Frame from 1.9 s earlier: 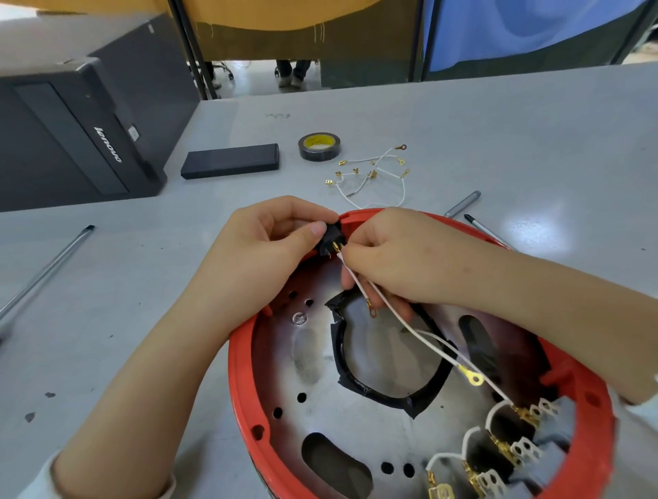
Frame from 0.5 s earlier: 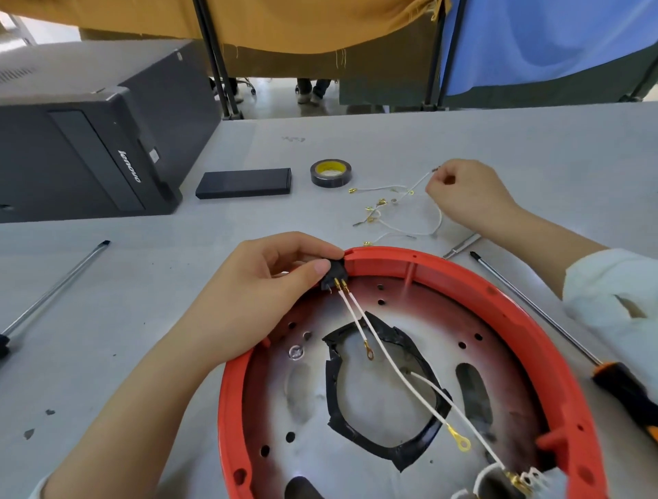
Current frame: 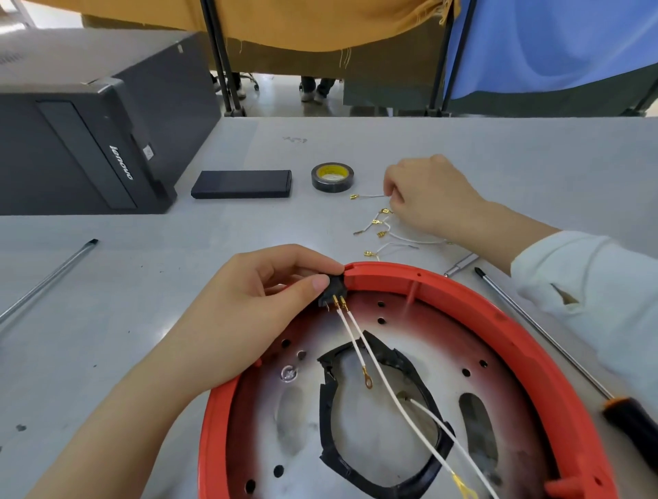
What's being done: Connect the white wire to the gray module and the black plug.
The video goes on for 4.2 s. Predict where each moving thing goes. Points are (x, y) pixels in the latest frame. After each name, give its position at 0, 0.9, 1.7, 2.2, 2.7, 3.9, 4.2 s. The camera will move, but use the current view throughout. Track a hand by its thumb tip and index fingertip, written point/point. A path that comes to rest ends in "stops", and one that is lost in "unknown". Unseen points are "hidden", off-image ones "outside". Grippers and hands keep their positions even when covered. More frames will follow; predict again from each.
round cooker base with red rim: (401, 432) (403, 429) (402, 421) (453, 425) (463, 437) (456, 421) (465, 422)
single white wire with brass terminals: (378, 196) (378, 205) (375, 197) (386, 263) (419, 287) (426, 337) (422, 345)
left hand: (328, 279)/(354, 276) (328, 276)/(353, 271) (328, 270)/(352, 263) (354, 276)/(375, 249) (389, 295)/(381, 281) (339, 267)/(364, 247) (333, 270)/(367, 239)
right hand: (399, 184)/(390, 184) (394, 188)/(391, 189) (378, 202)/(376, 199) (380, 265)/(363, 273) (394, 272)/(390, 300) (379, 305)/(389, 322) (370, 309)/(389, 328)

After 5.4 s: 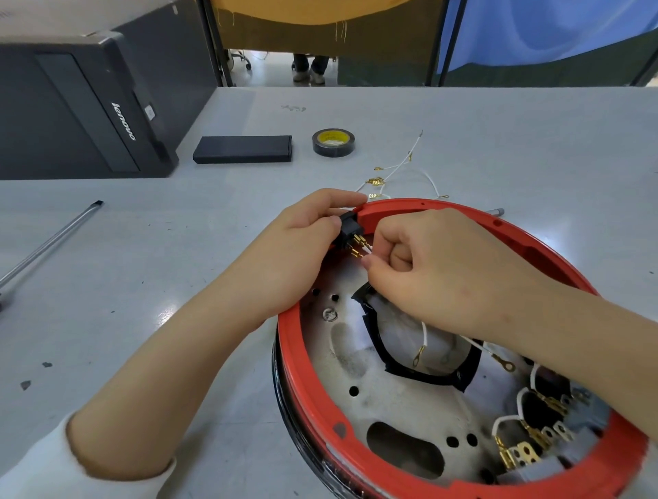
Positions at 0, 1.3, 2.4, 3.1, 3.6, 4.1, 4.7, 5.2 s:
single white wire with brass terminals: (411, 300) (414, 277) (419, 240) (418, 256) (407, 277) (404, 278) (419, 293) (410, 287)
left hand: (327, 222)/(369, 202) (367, 223)/(379, 227) (350, 213)/(357, 227) (360, 226)/(368, 240) (358, 222)/(368, 236) (340, 209)/(365, 209) stops
right hand: (359, 256)/(382, 275) (364, 228)/(373, 254) (381, 236)/(386, 254) (389, 240)/(377, 253) (359, 244)/(368, 259) (381, 259)/(385, 269) (382, 260)/(377, 275) (378, 249)/(373, 267)

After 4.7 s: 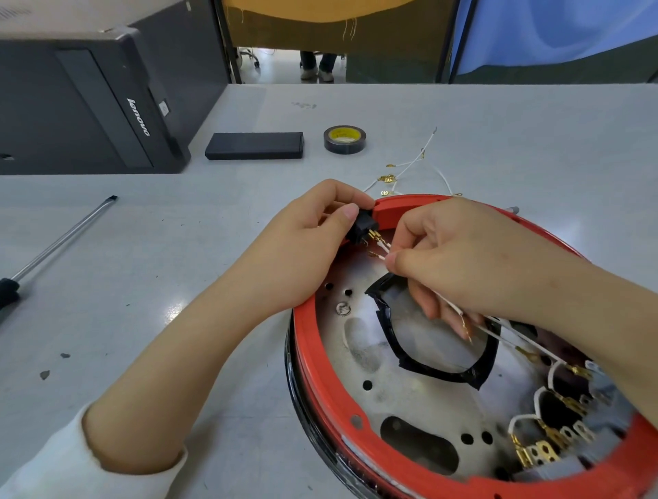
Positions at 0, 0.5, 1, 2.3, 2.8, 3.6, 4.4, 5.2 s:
single white wire with brass terminals: (434, 290) (425, 284) (428, 282) (418, 305) (374, 251) (372, 251) (359, 248) (366, 247)
right hand: (397, 257)/(392, 272) (392, 246)/(387, 264) (390, 247)/(385, 263) (368, 246)/(372, 253) (366, 250)/(384, 255) (371, 246)/(387, 258) (367, 243)/(368, 247) (368, 242)/(372, 246)

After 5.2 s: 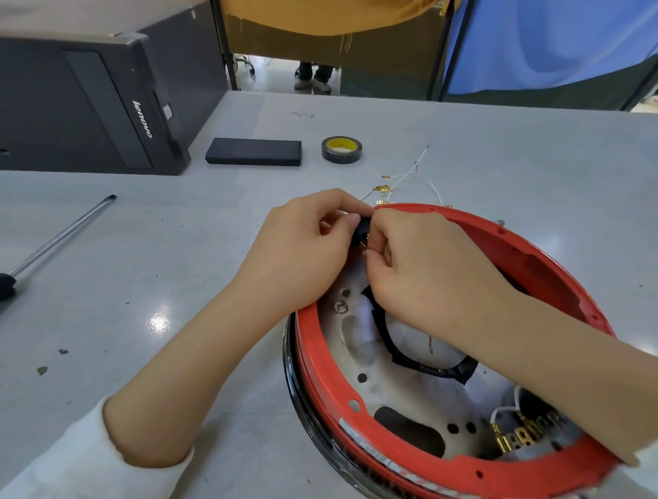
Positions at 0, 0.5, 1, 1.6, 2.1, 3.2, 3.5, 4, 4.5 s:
round cooker base with red rim: (458, 348) (446, 349) (418, 359) (417, 352) (470, 377) (398, 372) (402, 375) (402, 371) (391, 340)
single white wire with brass terminals: (368, 250) (357, 254) (464, 410) stops
branched white wire harness with several brass terminals: (400, 180) (400, 180) (400, 180) (400, 180) (400, 180) (400, 180) (400, 180) (402, 195) (380, 155)
left hand: (352, 214)/(384, 214) (360, 221)/(372, 215) (339, 218)/(334, 206) (361, 215)/(357, 206) (386, 255)/(397, 195) (409, 230)/(421, 229) (397, 229)/(403, 229) (381, 221)/(383, 222) (360, 204)/(353, 181)
right hand: (366, 247)/(371, 250) (351, 241)/(367, 244) (436, 251)/(400, 219) (445, 257)/(414, 195) (433, 237)/(390, 217) (460, 256)/(441, 232) (422, 205)/(408, 211) (398, 229)/(391, 230) (384, 154)/(371, 146)

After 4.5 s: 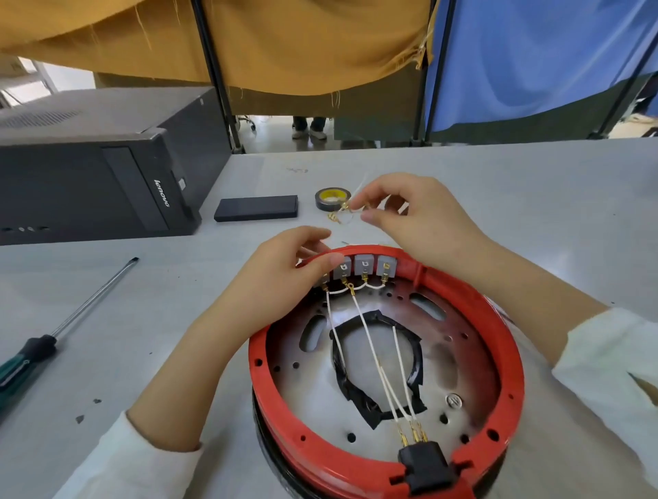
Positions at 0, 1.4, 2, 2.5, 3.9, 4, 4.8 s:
round cooker base with red rim: (386, 370) (381, 371) (384, 371) (409, 414) stops
branched white wire harness with several brass terminals: (358, 210) (388, 198) (387, 208) (381, 261) (378, 260) (376, 261) (379, 271)
left hand: (344, 253)/(338, 232) (308, 239)/(318, 227) (331, 239)/(350, 236) (323, 229)/(350, 230) (351, 223)/(365, 235) (343, 228)/(359, 239) (351, 240)/(366, 248)
right hand: (360, 210)/(347, 207) (428, 183)/(422, 177) (426, 190)/(418, 185) (395, 223)/(380, 220) (401, 214)/(397, 217) (400, 217)/(394, 221) (398, 240)/(383, 249)

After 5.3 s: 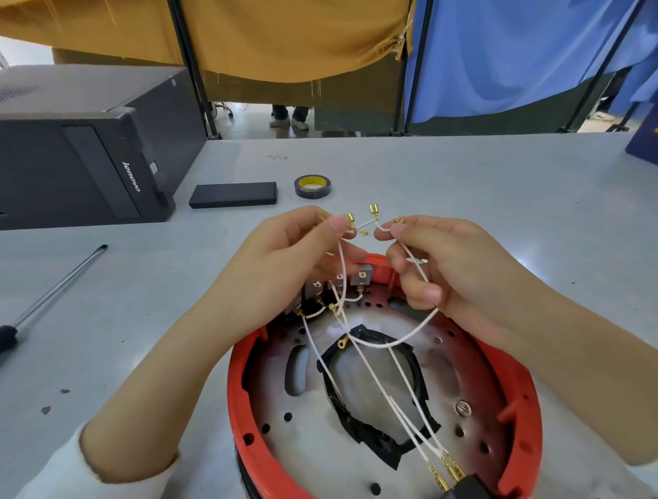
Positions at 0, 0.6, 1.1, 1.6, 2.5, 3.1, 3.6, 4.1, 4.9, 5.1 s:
round cooker base with red rim: (383, 391) (402, 390) (405, 395) stops
branched white wire harness with several brass terminals: (372, 265) (383, 316) (374, 329) (373, 327) (375, 327) (376, 328) (379, 326) (375, 323) stops
left hand: (341, 214)/(353, 240) (328, 261)/(361, 247) (346, 258)/(364, 248) (342, 259)/(363, 252) (343, 258)/(363, 250) (344, 259)/(365, 250) (345, 258)/(367, 253) (345, 260)/(368, 252) (342, 262)/(359, 255) (344, 263)/(359, 254)
right hand: (387, 230)/(374, 241) (369, 279)/(360, 295) (359, 294)/(356, 310) (358, 288)/(355, 311) (358, 292)/(354, 309) (359, 291)/(356, 305) (361, 284)/(358, 304) (367, 283)/(358, 300) (357, 285)/(352, 313) (361, 283)/(357, 313)

